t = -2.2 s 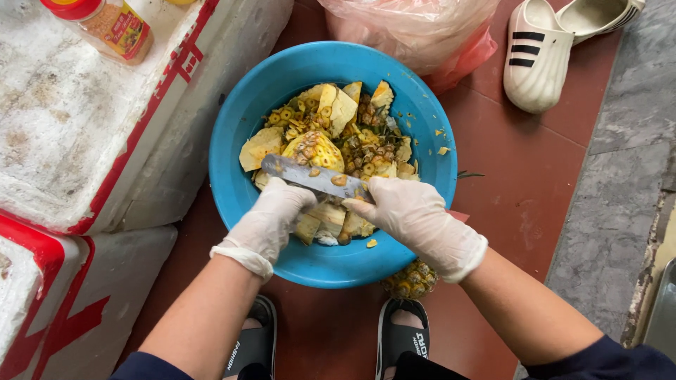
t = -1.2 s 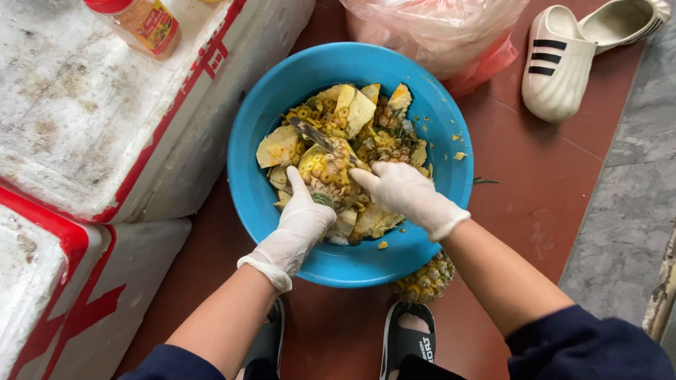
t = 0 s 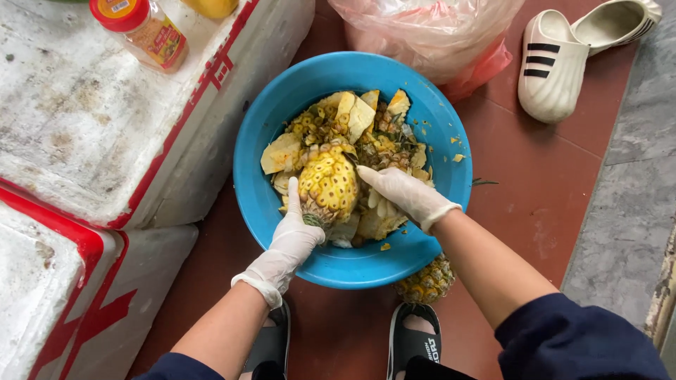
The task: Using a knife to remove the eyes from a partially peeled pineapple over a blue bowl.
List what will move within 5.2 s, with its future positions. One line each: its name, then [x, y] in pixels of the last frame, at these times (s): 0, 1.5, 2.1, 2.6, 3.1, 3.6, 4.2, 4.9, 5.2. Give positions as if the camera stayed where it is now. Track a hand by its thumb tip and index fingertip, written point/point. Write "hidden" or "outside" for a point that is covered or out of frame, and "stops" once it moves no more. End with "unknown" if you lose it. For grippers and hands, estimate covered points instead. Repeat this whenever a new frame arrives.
long dark-handled knife: [354, 164] [356, 196] [354, 179] [344, 157] [355, 192] [339, 186] [347, 172] [349, 163] [347, 160]
left hand: [319, 241]/[291, 179] [333, 228]/[290, 182] [328, 234]/[287, 184] [330, 236]/[289, 186] [334, 223]/[284, 195] [333, 227]/[285, 197] [331, 232]/[287, 199] stops
right hand: [359, 170]/[371, 208] [379, 223]/[410, 231] [371, 199]/[397, 225] [362, 170]/[370, 210] [376, 215]/[398, 239] [353, 210]/[383, 218] [373, 209]/[391, 213] [358, 171]/[374, 206] [356, 169]/[369, 205]

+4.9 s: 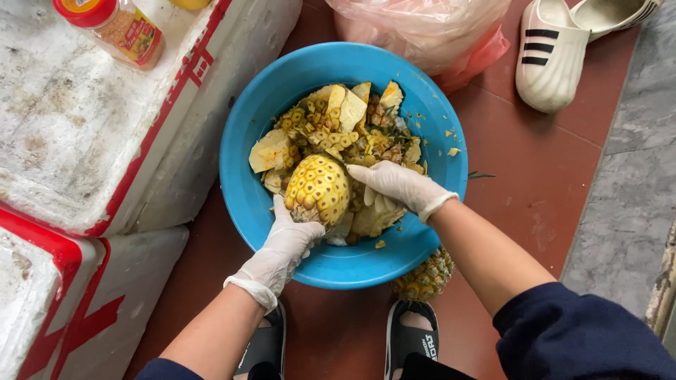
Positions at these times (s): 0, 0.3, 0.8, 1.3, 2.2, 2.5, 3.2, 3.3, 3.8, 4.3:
long dark-handled knife: [340, 160] [339, 157] [341, 206] [333, 176] [346, 185] [334, 161] [364, 156] [358, 162] [329, 188] [342, 197]
left hand: [323, 231]/[279, 198] [324, 234]/[280, 197] [320, 229]/[272, 181] [320, 232]/[273, 183] [320, 234]/[274, 186] [321, 234]/[275, 184] [318, 234]/[272, 177] [315, 233]/[270, 171] [324, 230]/[286, 180] [316, 233]/[276, 181]
right hand: [350, 168]/[367, 203] [347, 166]/[363, 203] [375, 235]/[405, 241] [379, 211]/[367, 201] [368, 205]/[400, 224] [347, 176]/[368, 205] [376, 163]/[381, 214] [372, 184]/[387, 227] [345, 209]/[379, 219] [362, 224]/[376, 216]

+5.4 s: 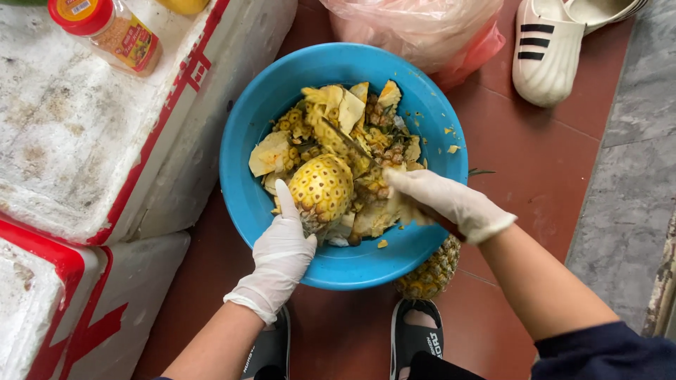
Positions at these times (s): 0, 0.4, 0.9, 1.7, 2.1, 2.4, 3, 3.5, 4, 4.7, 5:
partially peeled pineapple: [320, 190] [319, 190] [319, 191] [318, 188] [315, 189] [316, 190] [312, 190] [304, 190] [294, 181] [341, 163] [317, 160]
long dark-handled knife: [364, 154] [430, 180] [472, 220] [436, 161] [530, 218] [461, 194] [382, 132] [338, 162] [354, 141] [417, 159] [445, 166]
left hand: [313, 238]/[274, 182] [314, 236]/[275, 181] [311, 236]/[275, 180] [314, 234]/[276, 178] [323, 236]/[262, 180] [318, 242]/[262, 181] [313, 245]/[270, 201] [307, 239]/[262, 196] [299, 233]/[253, 194] [350, 212]/[308, 175] [323, 212]/[299, 186]
right hand: [380, 171]/[391, 211] [452, 202]/[453, 219] [496, 233]/[499, 263] [488, 198]/[459, 169] [579, 272]/[582, 255] [519, 245]/[499, 185] [425, 198]/[410, 173] [396, 208]/[380, 187] [405, 198]/[406, 171] [434, 183]/[432, 199] [424, 226]/[436, 226]

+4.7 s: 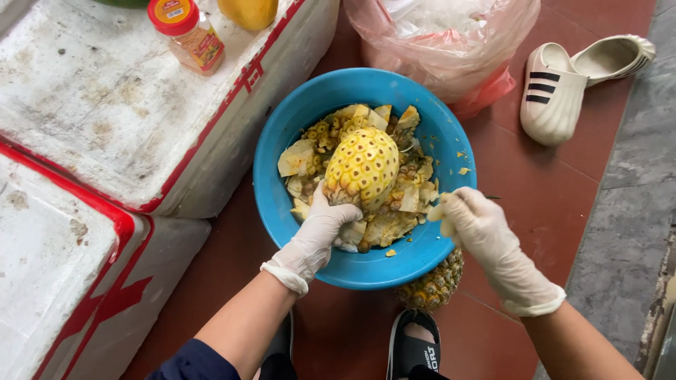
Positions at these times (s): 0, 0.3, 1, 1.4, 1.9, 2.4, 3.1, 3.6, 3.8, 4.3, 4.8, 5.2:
partially peeled pineapple: [361, 170] [340, 165] [348, 176] [353, 169] [355, 171] [354, 172] [353, 173] [349, 180] [347, 180] [349, 181] [348, 174] [352, 175]
long dark-handled knife: [430, 171] [454, 181] [437, 215] [377, 184] [369, 188] [375, 184] [358, 152] [379, 171] [368, 162] [374, 144] [390, 208] [376, 187]
blue plastic bowl: [364, 178] [364, 178] [372, 193] [370, 188] stops
left hand: [366, 214]/[328, 180] [341, 211]/[321, 188] [349, 216]/[325, 188] [357, 209]/[313, 186] [364, 213]/[318, 193] [363, 214]/[320, 193] [366, 214]/[321, 192] [353, 219]/[317, 189] [350, 220]/[314, 190] [348, 220]/[315, 188] [358, 204]/[331, 198] [366, 209]/[335, 204]
right hand: [444, 194]/[440, 210] [432, 233]/[442, 234] [435, 266]/[425, 264] [400, 218]/[424, 219] [385, 213]/[418, 217] [391, 210]/[424, 219] [374, 169]/[399, 185] [397, 194]/[422, 208] [405, 203]/[412, 194] [384, 155]/[388, 192] [418, 239]/[438, 240] [389, 213]/[424, 225]

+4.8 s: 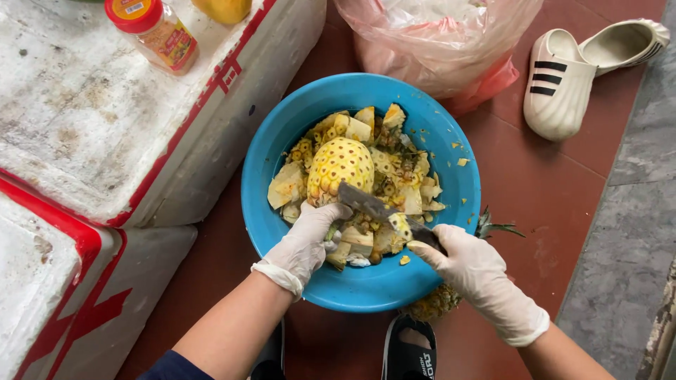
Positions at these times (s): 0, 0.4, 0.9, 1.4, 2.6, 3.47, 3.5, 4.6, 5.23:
long dark-handled knife: [384, 212] [369, 191] [371, 174] [371, 176] [368, 160] [371, 195] [368, 191] [380, 218] [380, 194]
left hand: [351, 208]/[323, 200] [359, 214]/[328, 207] [361, 217]/[324, 206] [358, 221]/[326, 208] [348, 230]/[317, 205] [356, 219]/[334, 214] stops
right hand: [414, 246]/[436, 246] [383, 218]/[420, 230] [384, 196]/[418, 213] [390, 198]/[423, 214] [379, 172]/[398, 210] [387, 220]/[423, 231] [382, 215]/[419, 227] [410, 249]/[442, 248] [407, 219]/[434, 233]

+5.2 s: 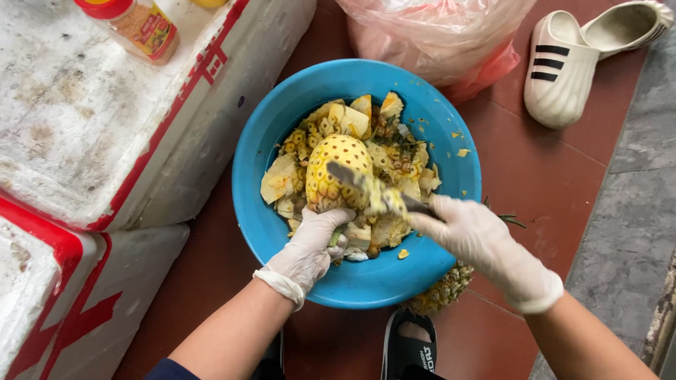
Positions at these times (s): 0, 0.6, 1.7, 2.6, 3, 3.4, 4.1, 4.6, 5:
partially peeled pineapple: [338, 173] [338, 177] [337, 175] [334, 183] [337, 178] [337, 177] [334, 179] [334, 187] [334, 188]
long dark-handled knife: [375, 189] [351, 152] [355, 171] [407, 157] [376, 217] [356, 181] [358, 175] [366, 169] [369, 171]
left hand: [354, 212]/[326, 206] [356, 213]/[329, 207] [349, 204]/[343, 213] [351, 229]/[298, 197] [348, 224]/[312, 199] [352, 224]/[313, 204] [345, 227]/[314, 202] [342, 236]/[312, 203] [338, 242]/[308, 204]
right hand: [404, 214]/[431, 228] [371, 170]/[401, 194] [375, 198]/[409, 211] [412, 156]/[406, 220] [409, 253]/[438, 252] [378, 207]/[411, 214] [376, 203]/[409, 213] [381, 198]/[414, 217] [375, 191]/[406, 215]

